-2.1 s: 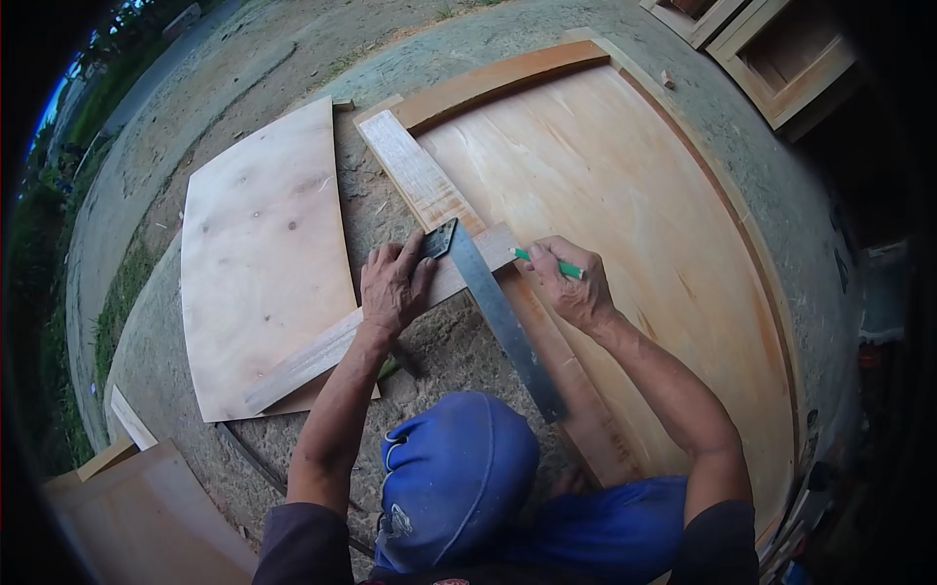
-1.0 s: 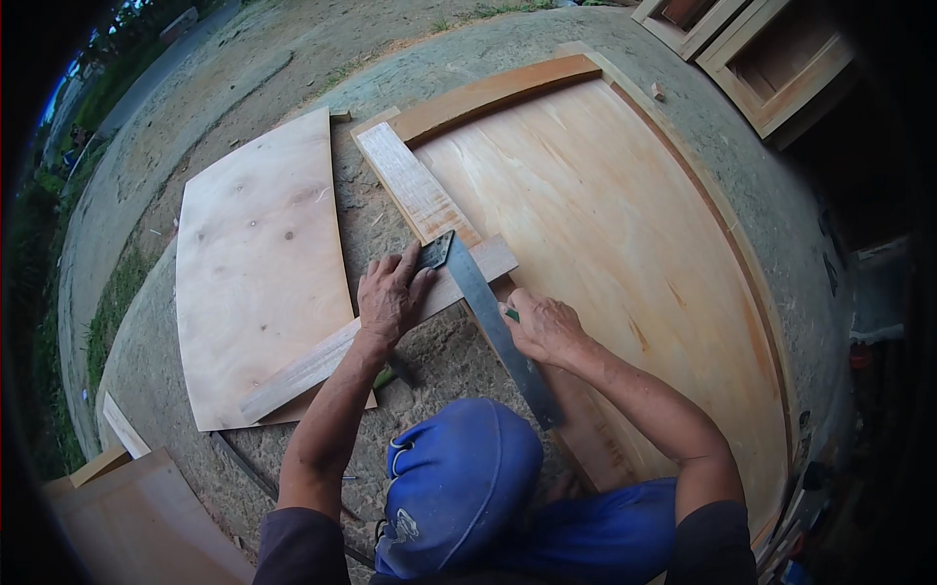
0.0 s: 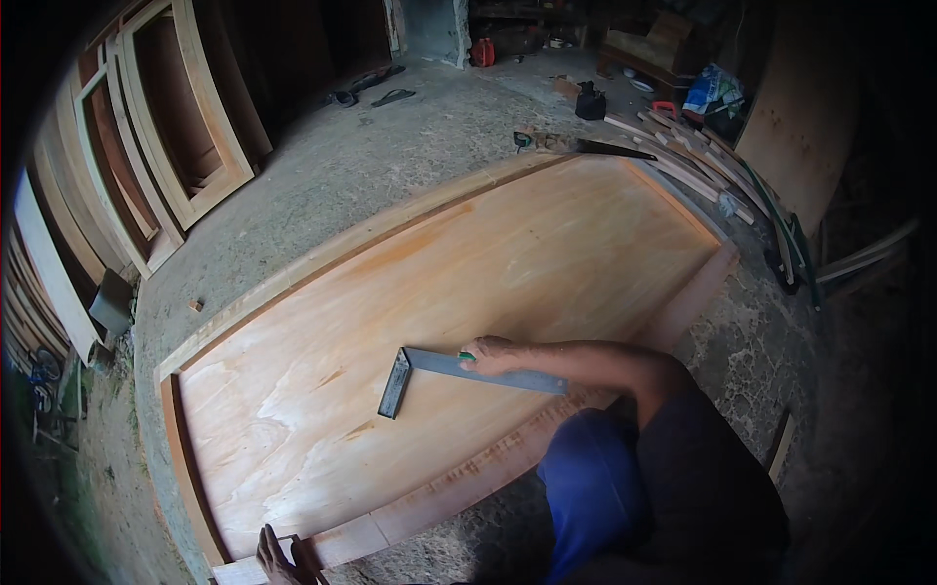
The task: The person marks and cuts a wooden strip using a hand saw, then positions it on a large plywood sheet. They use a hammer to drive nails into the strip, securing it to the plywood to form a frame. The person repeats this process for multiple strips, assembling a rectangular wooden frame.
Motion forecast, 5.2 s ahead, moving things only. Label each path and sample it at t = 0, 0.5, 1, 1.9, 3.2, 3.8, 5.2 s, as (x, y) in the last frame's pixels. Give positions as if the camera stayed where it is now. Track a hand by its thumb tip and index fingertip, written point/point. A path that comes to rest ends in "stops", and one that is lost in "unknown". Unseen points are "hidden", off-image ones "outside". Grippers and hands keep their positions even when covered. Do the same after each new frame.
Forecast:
wooden strip: (293, 563) (318, 524) (318, 524) (318, 524) outside outside outside
metal try square: (451, 366) (523, 330) (532, 328) (532, 328) hidden hidden hidden
green pencil: (467, 357) (567, 330) (597, 282) stops
hand saw: (586, 146) (586, 146) (586, 146) (589, 165) (304, 490) (335, 547) (341, 546)
left hand: (292, 544)/(266, 527) (587, 392)/(565, 355) (624, 387)/(610, 360) (623, 394)/(615, 360) (349, 571)/(335, 577) (338, 534)/(324, 535) (300, 531)/(324, 543)
right hand: (459, 365)/(466, 359) (558, 341)/(551, 326) (539, 168)/(544, 152) (548, 175)/(545, 154) (425, 500)/(384, 451) (431, 535)/(387, 507) (428, 534)/(383, 504)

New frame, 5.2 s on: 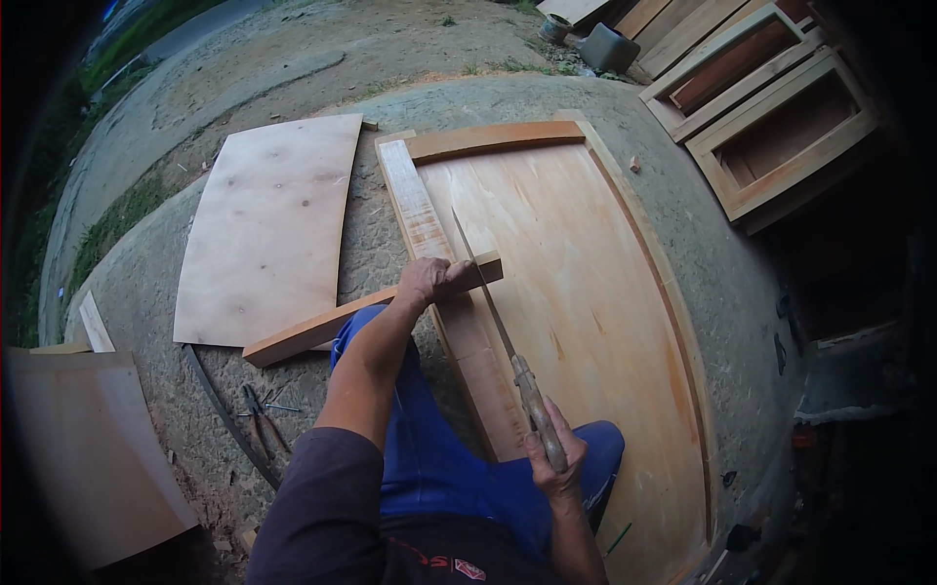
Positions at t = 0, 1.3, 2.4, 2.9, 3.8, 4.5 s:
hand saw: (509, 348) (512, 352) (494, 313) (499, 365) (512, 402) (482, 282)
left hand: (467, 265)/(443, 279) (468, 259)/(443, 275) (471, 302)/(452, 282) (461, 302)/(442, 287) stops
right hand: (527, 434)/(550, 396) (535, 433)/(555, 395) (507, 389)/(530, 352) (512, 448)/(539, 410) (530, 497)/(553, 460) (494, 352)/(515, 322)

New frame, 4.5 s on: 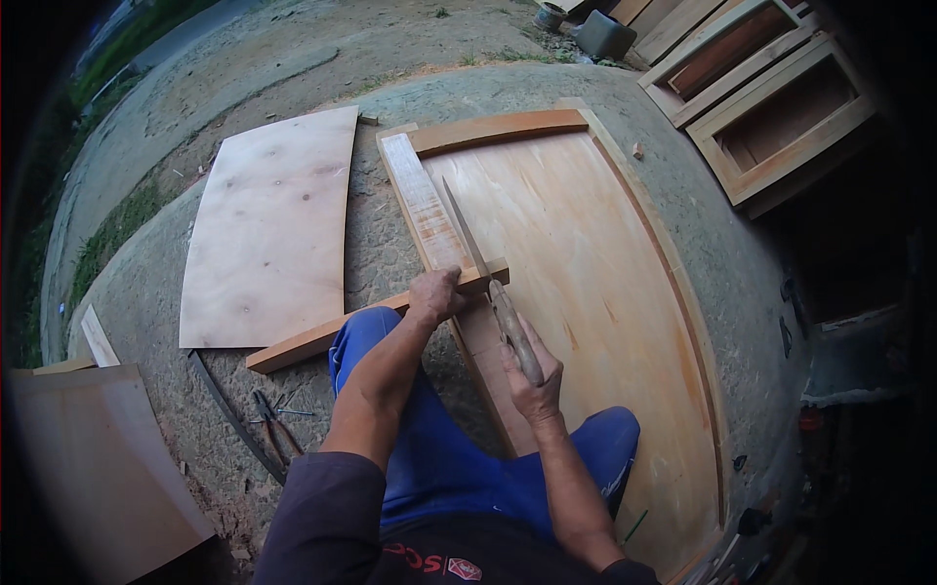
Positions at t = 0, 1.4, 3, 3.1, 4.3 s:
hand saw: (489, 278) (503, 343) (516, 350) (529, 375) (513, 327)
right hand: (506, 348)/(525, 316) (525, 420)/(539, 388) (538, 427)/(552, 394) (549, 457)/(563, 423) (533, 404)/(546, 371)

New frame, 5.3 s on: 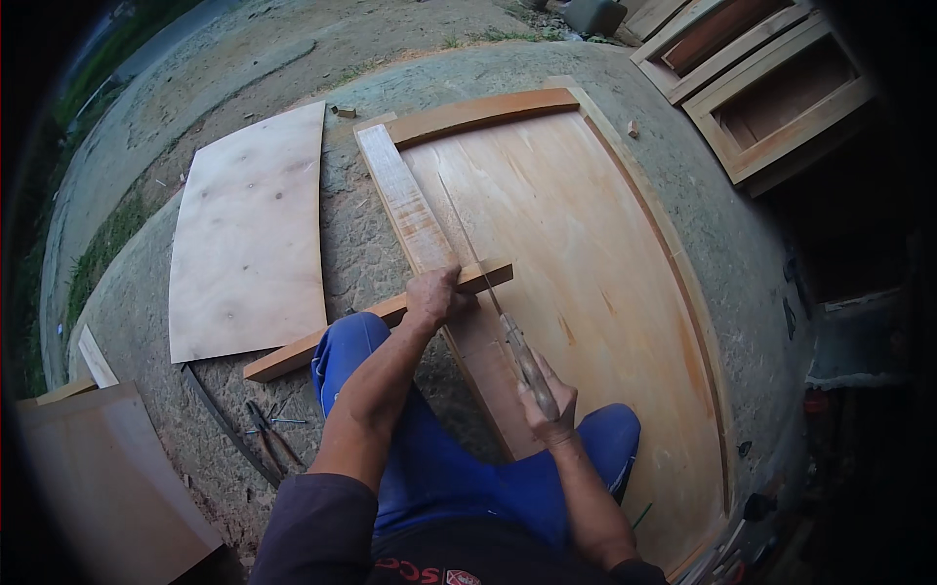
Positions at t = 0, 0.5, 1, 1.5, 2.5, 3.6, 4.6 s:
hand saw: (499, 310) (498, 308) (497, 305) (494, 300) (497, 309) (503, 320) (545, 390)
right hand: (535, 404)/(547, 370) (532, 402)/(544, 368) (523, 392)/(535, 358) (520, 387)/(531, 351) (521, 396)/(532, 361) (523, 407)/(534, 372) (571, 462)/(584, 431)

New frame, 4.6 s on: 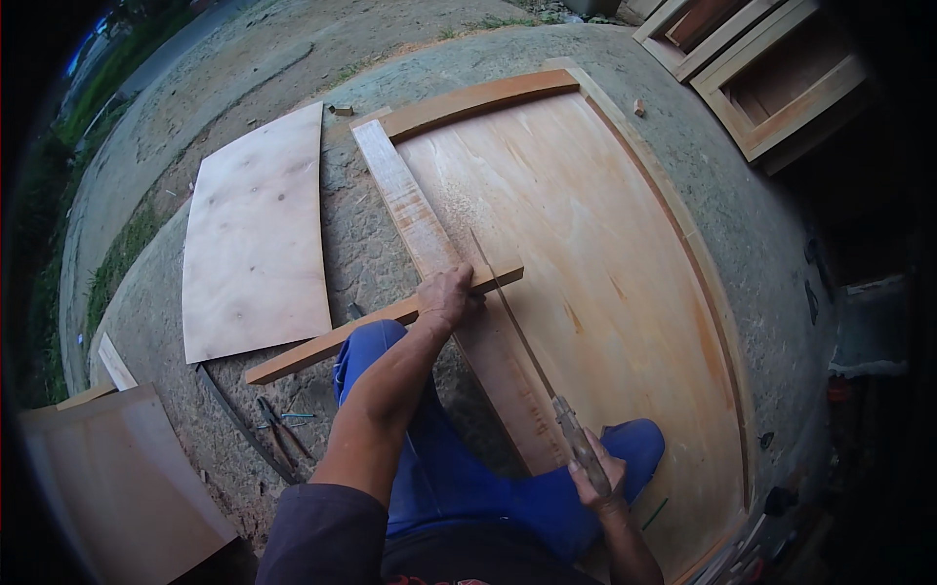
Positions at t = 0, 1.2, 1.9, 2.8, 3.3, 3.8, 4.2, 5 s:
wooden strip: (384, 319) (386, 304) (376, 318) (384, 319) (390, 320) (468, 292) (537, 294) (542, 214)
hand saw: (548, 383) (514, 318) (582, 368) (681, 369) stops
small wooden offcut block: hidden hidden (519, 209) (523, 213) (351, 255) hidden hidden hidden
left hand: (481, 297)/(465, 281) (472, 296)/(452, 278) (468, 289)/(444, 267) (516, 225)/(519, 191) (349, 261)/(346, 238) (370, 375)/(364, 329) (439, 347)/(463, 300) (466, 150)/(507, 178)
right hand: (573, 460)/(588, 428) (525, 417)/(537, 382) (591, 465)/(607, 442) (641, 445)/(645, 412) (451, 311)/(431, 288) (498, 288)/(487, 256) (668, 279)/(672, 276) (604, 284)/(641, 252)

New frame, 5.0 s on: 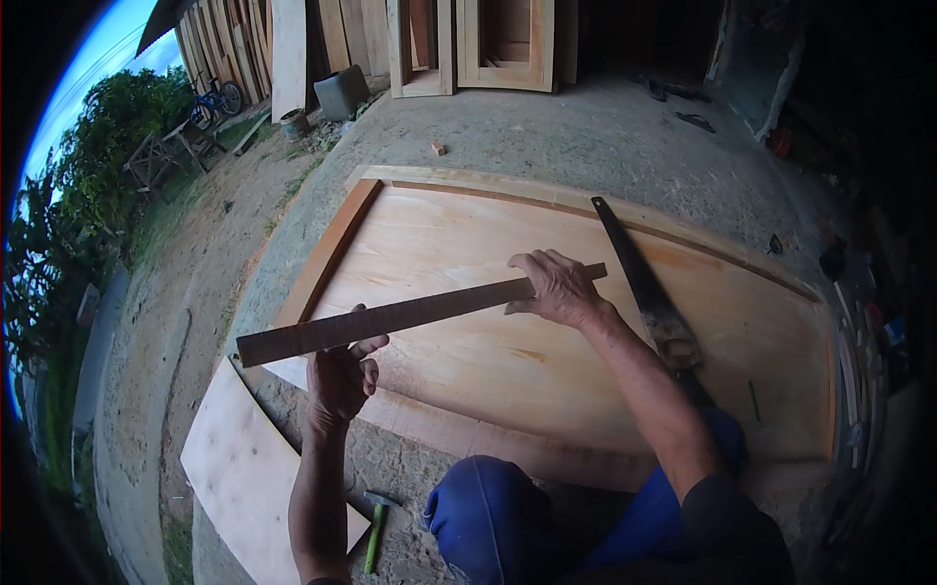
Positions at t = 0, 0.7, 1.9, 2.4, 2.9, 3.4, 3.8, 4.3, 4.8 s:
wooden strip: (425, 310) (493, 305) (500, 305) (495, 306) (488, 300) (494, 306) stops
green-handled hammer: (376, 532) (376, 532) (376, 532) (376, 532) (376, 532) (376, 532) (376, 532) (343, 516) (383, 454)
left hand: (316, 329)/(368, 316) (442, 387)/(447, 375) (469, 382)/(462, 387) (468, 382)/(451, 398) (452, 376)/(440, 393) (399, 426)/(391, 416) outside (397, 559)/(377, 554) (432, 517)/(408, 511)
right hand: (512, 311)/(511, 260) (479, 305)/(495, 306) (478, 304)/(514, 305) (474, 369)/(491, 363) (499, 367)/(505, 353) (687, 396)/(689, 383) (598, 341)/(594, 325) (504, 400)/(495, 389) (433, 472)/(434, 452)

